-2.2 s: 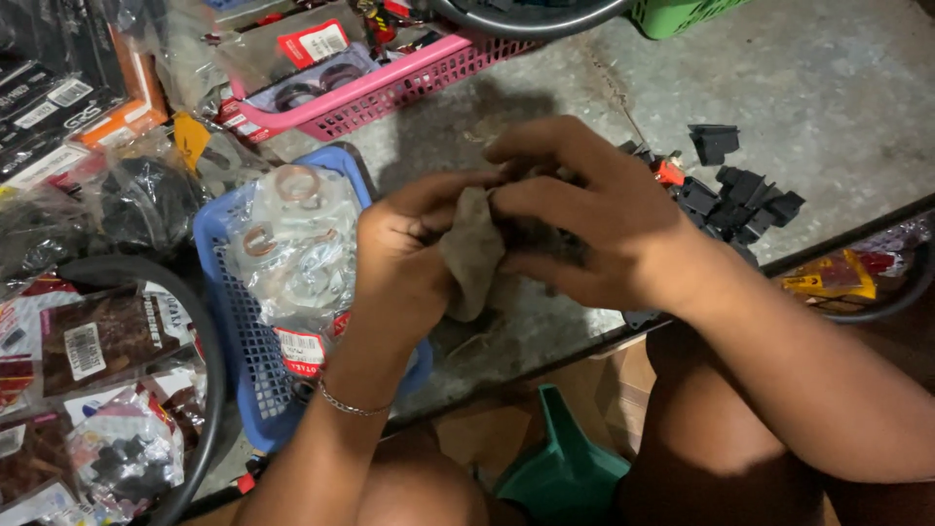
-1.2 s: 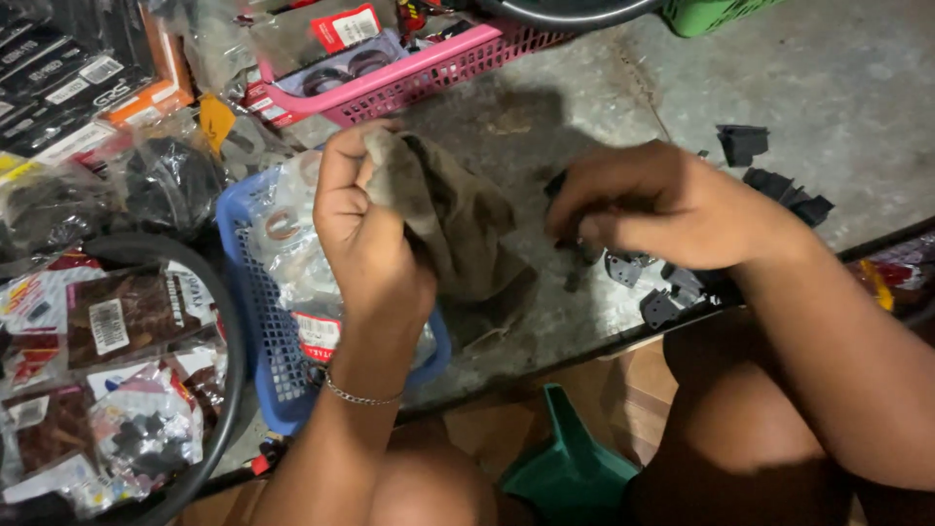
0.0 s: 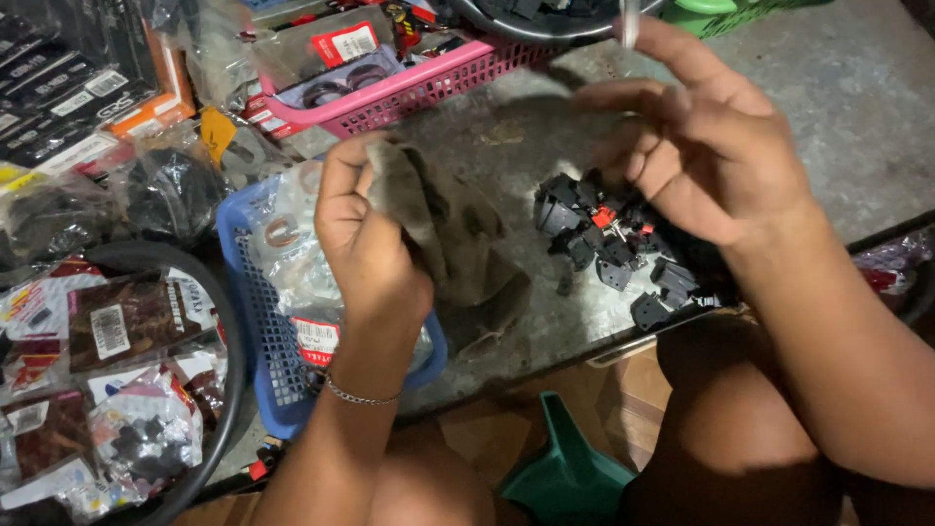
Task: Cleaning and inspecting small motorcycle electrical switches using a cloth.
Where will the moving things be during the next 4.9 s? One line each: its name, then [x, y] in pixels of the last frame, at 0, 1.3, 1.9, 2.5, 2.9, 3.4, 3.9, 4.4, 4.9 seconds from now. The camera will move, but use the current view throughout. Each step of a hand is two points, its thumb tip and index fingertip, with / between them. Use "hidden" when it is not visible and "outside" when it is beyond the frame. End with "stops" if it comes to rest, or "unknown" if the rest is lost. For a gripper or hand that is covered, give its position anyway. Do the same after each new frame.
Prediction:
olive-brown cleaning cloth: [443, 234] [447, 224] [504, 241] [481, 231] [459, 233] [488, 265] [498, 267] [479, 249] [475, 253]
small black switch: hidden [629, 176] [537, 192] [521, 226] [523, 230] [540, 206] [548, 212] [587, 161] hidden
left hand: [396, 172]/[389, 147] [406, 169]/[414, 146] [501, 225]/[506, 170] [461, 222]/[482, 166] [448, 197]/[447, 158] [511, 237]/[509, 165] [494, 238]/[505, 198] [461, 196]/[462, 168] [458, 184]/[465, 170]
right hand: [665, 128]/[621, 41] [643, 198]/[605, 167] [556, 209]/[550, 170] [515, 260]/[500, 165] [527, 262]/[514, 200] [519, 255]/[559, 182] [539, 238]/[552, 200] [592, 193]/[568, 148] [677, 129]/[688, 104]

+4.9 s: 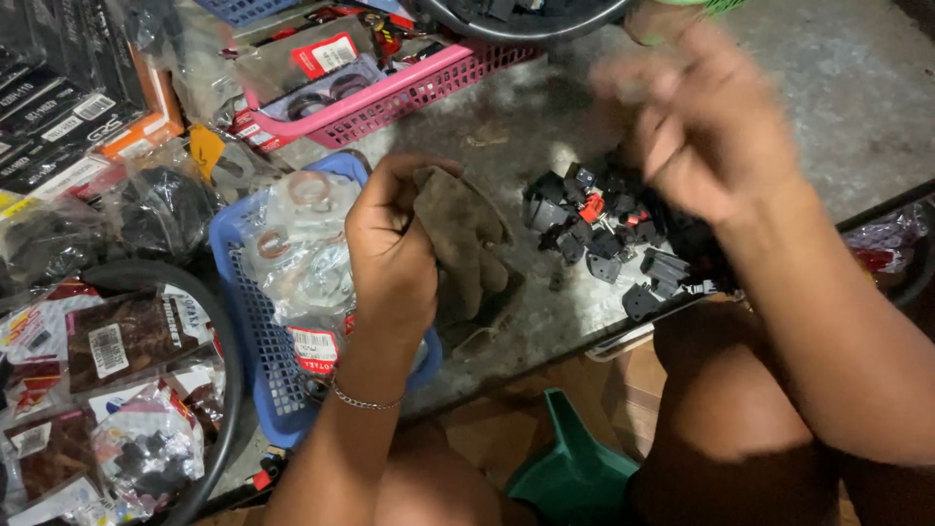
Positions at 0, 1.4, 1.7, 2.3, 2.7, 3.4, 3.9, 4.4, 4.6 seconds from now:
olive-brown cleaning cloth: [463, 251] [466, 245] [468, 245] [492, 253] [487, 281] [475, 258] [488, 262] [468, 266] [474, 245]
small black switch: hidden [539, 220] [529, 225] [540, 209] [531, 247] [519, 234] [522, 214] [511, 251] [507, 216]
left hand: [443, 184]/[450, 170] [456, 189]/[461, 171] [461, 192]/[469, 172] [490, 226]/[496, 167] [510, 249]/[513, 180] [476, 210]/[497, 166] [481, 231]/[497, 170] [473, 221]/[478, 189] [461, 218]/[467, 158]
right hand: [659, 122]/[668, 97] [548, 245]/[523, 187] [542, 232]/[528, 201] [546, 229]/[521, 187] [526, 258]/[502, 221] [512, 237]/[471, 187] [524, 233]/[509, 179] [510, 273]/[486, 218] [513, 231]/[501, 178]

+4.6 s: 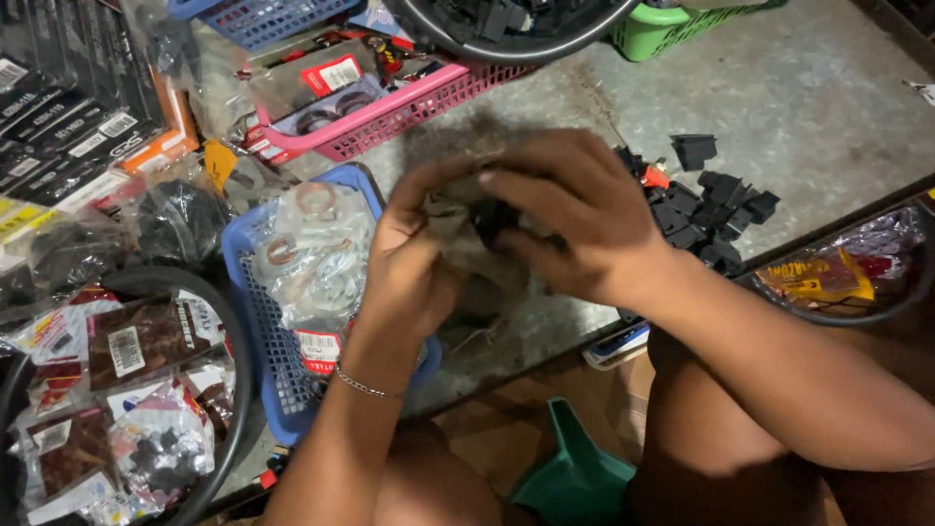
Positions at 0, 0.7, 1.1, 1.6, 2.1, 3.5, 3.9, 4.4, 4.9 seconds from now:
olive-brown cleaning cloth: [467, 248] [483, 253] [497, 248] [462, 238] [485, 247] [481, 247] [463, 251] [462, 241] [466, 250]
small black switch: [497, 221] [518, 227] [555, 216] hidden hidden hidden hidden hidden hidden
small black switch: hidden hidden hidden hidden [582, 263] [541, 234] [560, 177] hidden hidden
left hand: [454, 223]/[459, 167] [477, 226]/[479, 198] [480, 248]/[493, 201] [423, 204]/[419, 171] [477, 228]/[477, 191] [499, 246]/[502, 219] [455, 218]/[457, 185] [448, 217]/[446, 172] [460, 228]/[469, 186]
right hand: [504, 235]/[490, 184] [525, 256]/[487, 196] [538, 241]/[541, 214] [587, 271]/[575, 244] [622, 287]/[591, 265] [538, 277]/[523, 216] [572, 219]/[535, 158] [594, 326]/[563, 315] [640, 278]/[613, 275]

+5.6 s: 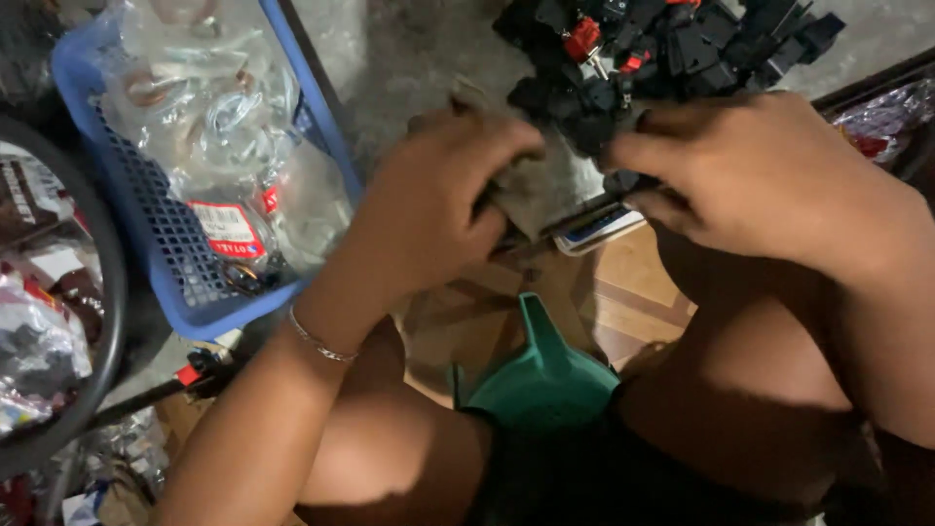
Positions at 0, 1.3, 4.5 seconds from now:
olive-brown cleaning cloth: [523, 190] hidden [433, 163]
left hand: [493, 202]/[536, 138] [508, 166]/[527, 111] [427, 182]/[447, 134]
right hand: [669, 192]/[637, 150] [540, 288]/[531, 281] [530, 198]/[526, 170]

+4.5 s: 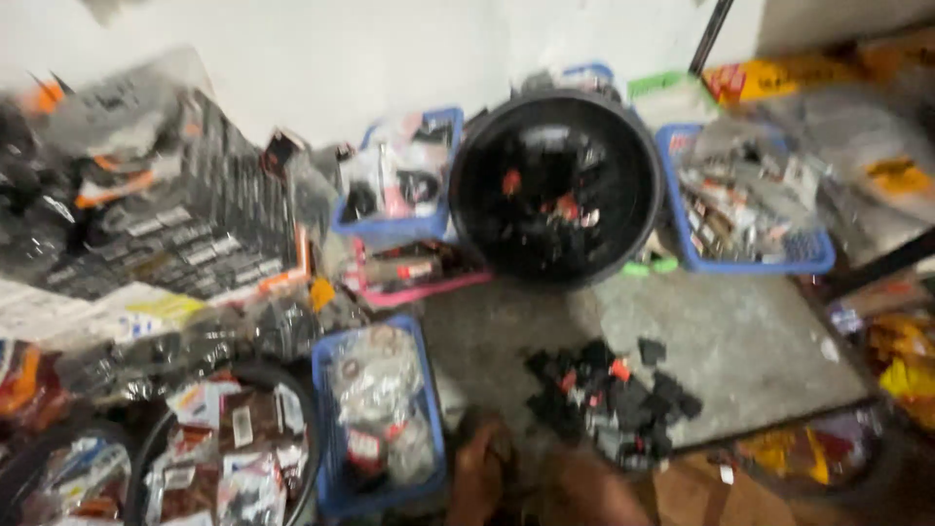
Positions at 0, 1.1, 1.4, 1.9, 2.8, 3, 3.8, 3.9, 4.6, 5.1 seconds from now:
olive-brown cleaning cloth: [494, 446] [503, 508] [503, 508] [510, 477] [510, 396] [498, 413] [519, 408] [521, 412] [506, 423] [515, 418]
small black switch: hidden [534, 501] [534, 488] [557, 395] [544, 390] [534, 409] [555, 397] [561, 398] [596, 379] [575, 339]
left hand: [489, 460]/[503, 425] [498, 514]/[484, 475] [492, 511]/[507, 480] [493, 423]/[495, 391] [501, 388]/[499, 360] [502, 395]/[501, 365] [500, 413]/[524, 366] [498, 412]/[528, 365] [502, 378]/[519, 360] [515, 390]/[529, 374]
right hand: [561, 482]/[556, 461] [540, 507]/[516, 489] [545, 496]/[528, 488] [564, 413]/[535, 367] [553, 421]/[527, 378] [536, 434]/[521, 398] [556, 410]/[535, 382] [556, 408]/[536, 380] [594, 403]/[579, 397] [568, 345]/[556, 301]

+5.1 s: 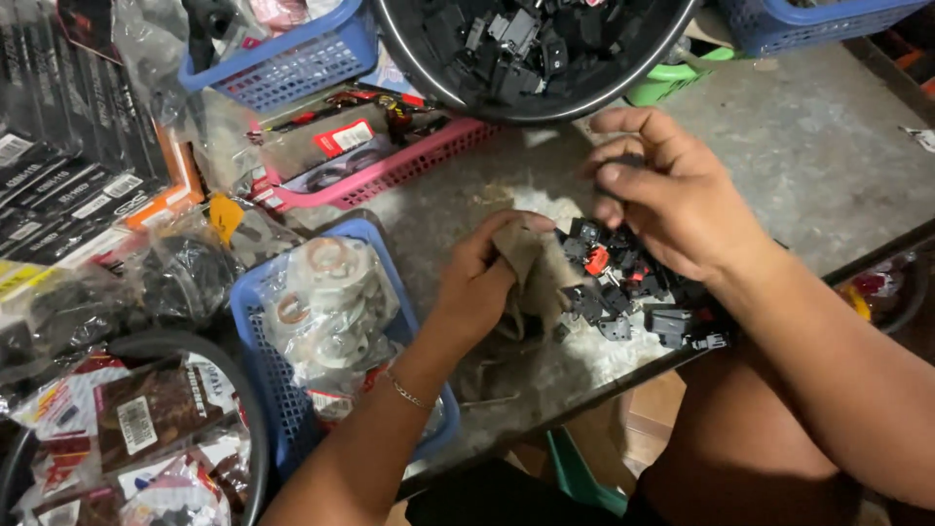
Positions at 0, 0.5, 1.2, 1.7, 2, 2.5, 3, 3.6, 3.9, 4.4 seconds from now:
olive-brown cleaning cloth: [532, 278] [524, 275] [525, 305] [525, 299] [504, 298] [510, 267] [538, 299] [499, 279] [486, 286] [492, 283]
small black switch: [619, 172] [612, 198] [579, 281] [580, 290] [544, 279] [660, 153] [588, 283] [581, 244] [647, 406] hidden
left hand: [532, 245]/[550, 225] [522, 249]/[529, 198] [519, 257]/[538, 224] [516, 259]/[534, 215] [487, 228]/[513, 197] [490, 229]/[503, 179] [530, 268]/[547, 200] [463, 209]/[466, 171] [448, 207]/[459, 184] [450, 251]/[466, 183]
right hand: [610, 180]/[596, 123] [609, 234]/[611, 123] [566, 311]/[522, 232] [559, 314]/[539, 241] [549, 309]/[532, 260] [636, 194]/[706, 123] [572, 306]/[524, 230] [614, 348]/[589, 315] [669, 429]/[623, 425] [639, 179]/[632, 122]

